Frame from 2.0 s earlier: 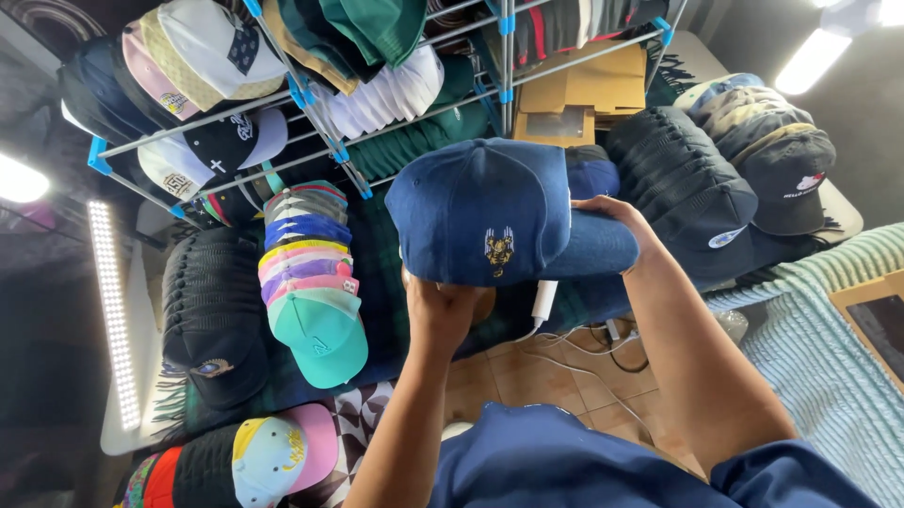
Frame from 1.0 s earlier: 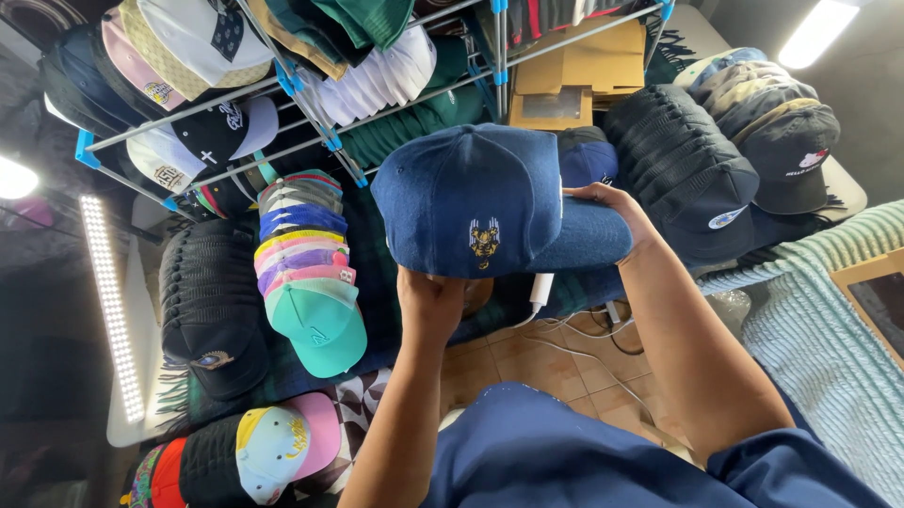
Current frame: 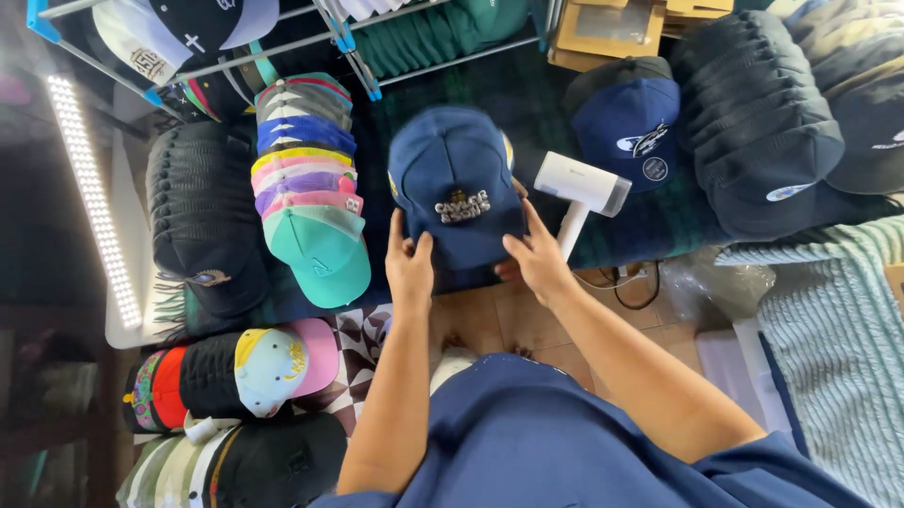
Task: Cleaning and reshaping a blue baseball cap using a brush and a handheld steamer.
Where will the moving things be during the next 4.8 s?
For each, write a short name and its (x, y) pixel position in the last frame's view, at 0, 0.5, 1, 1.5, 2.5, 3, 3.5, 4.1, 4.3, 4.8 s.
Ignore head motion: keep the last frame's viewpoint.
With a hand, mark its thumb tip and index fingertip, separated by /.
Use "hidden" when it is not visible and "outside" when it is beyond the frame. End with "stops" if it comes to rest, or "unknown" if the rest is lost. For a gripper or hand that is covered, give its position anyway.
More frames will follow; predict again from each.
navy blue embroidered baseball cap: (455, 186) (465, 209) (460, 209) (459, 209) (470, 224) (471, 220) (471, 224) (480, 222) (478, 221) (473, 219)
white handheld steamer: (579, 193) (579, 193) (579, 193) (579, 193) (579, 193) (586, 189) (574, 243) (557, 244) (534, 285) (433, 306)
left hand: (422, 234)/(398, 217) (447, 265)/(420, 241) (397, 202)/(395, 182) (403, 172)/(423, 158) (452, 268)/(431, 261) (480, 269)/(441, 265) (456, 268)/(462, 271) (461, 274)/(474, 274) (457, 275)/(473, 275) (419, 264)/(462, 277)
right hand: (508, 234)/(524, 196) (516, 269)/(530, 231) (517, 182)/(517, 160) (484, 154)/(473, 149) (570, 225)/(580, 244) (583, 226)/(583, 223) (560, 296)/(571, 286) (530, 301)/(552, 293) (510, 342)/(538, 329) (454, 348)/(463, 314)

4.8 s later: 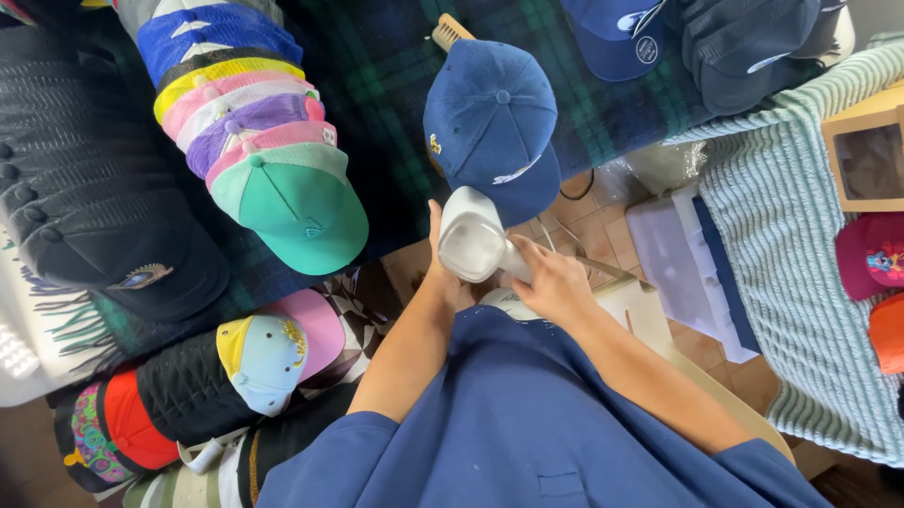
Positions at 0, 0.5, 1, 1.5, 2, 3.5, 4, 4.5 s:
white handheld steamer: (477, 240) (434, 227) (455, 228) (514, 234) (590, 198) (609, 158) (514, 233) (460, 229)
left hand: (443, 194)/(484, 200) (427, 187)/(459, 194) (437, 182)/(458, 191) (464, 178)/(466, 177) (454, 205)/(456, 201) (470, 220)/(470, 222) (459, 206)/(477, 209) (435, 201)/(446, 196)
right hand: (511, 279)/(513, 241) (490, 261)/(478, 222) (502, 266)/(491, 224) (543, 273)/(546, 238) (571, 251)/(587, 241) (575, 198)/(569, 199) (460, 276)/(471, 253) (424, 255)/(438, 231)

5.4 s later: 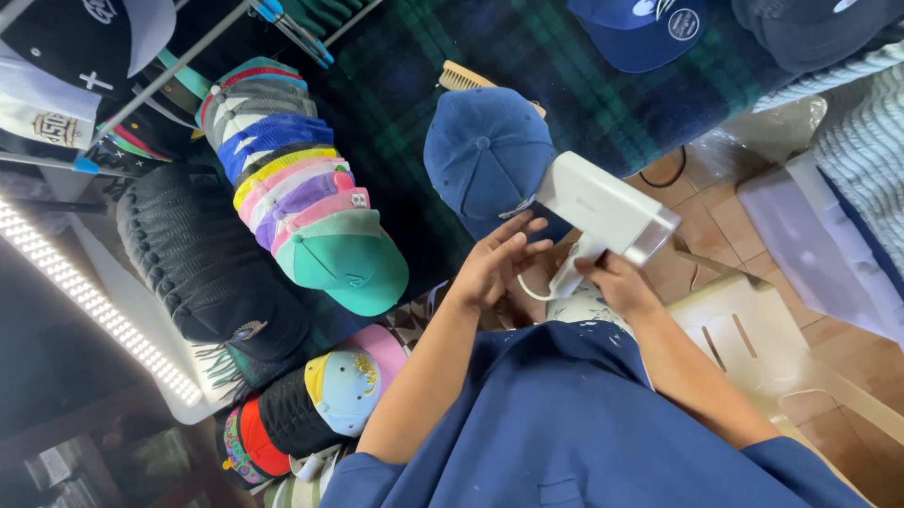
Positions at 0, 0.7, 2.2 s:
white handheld steamer: (602, 216) (580, 52) (592, 44)
left hand: (523, 237)/(530, 216) (454, 219)/(471, 226) (448, 163)/(429, 147)
right hand: (560, 260)/(559, 251) (595, 76)/(600, 84) (606, 63)/(621, 66)

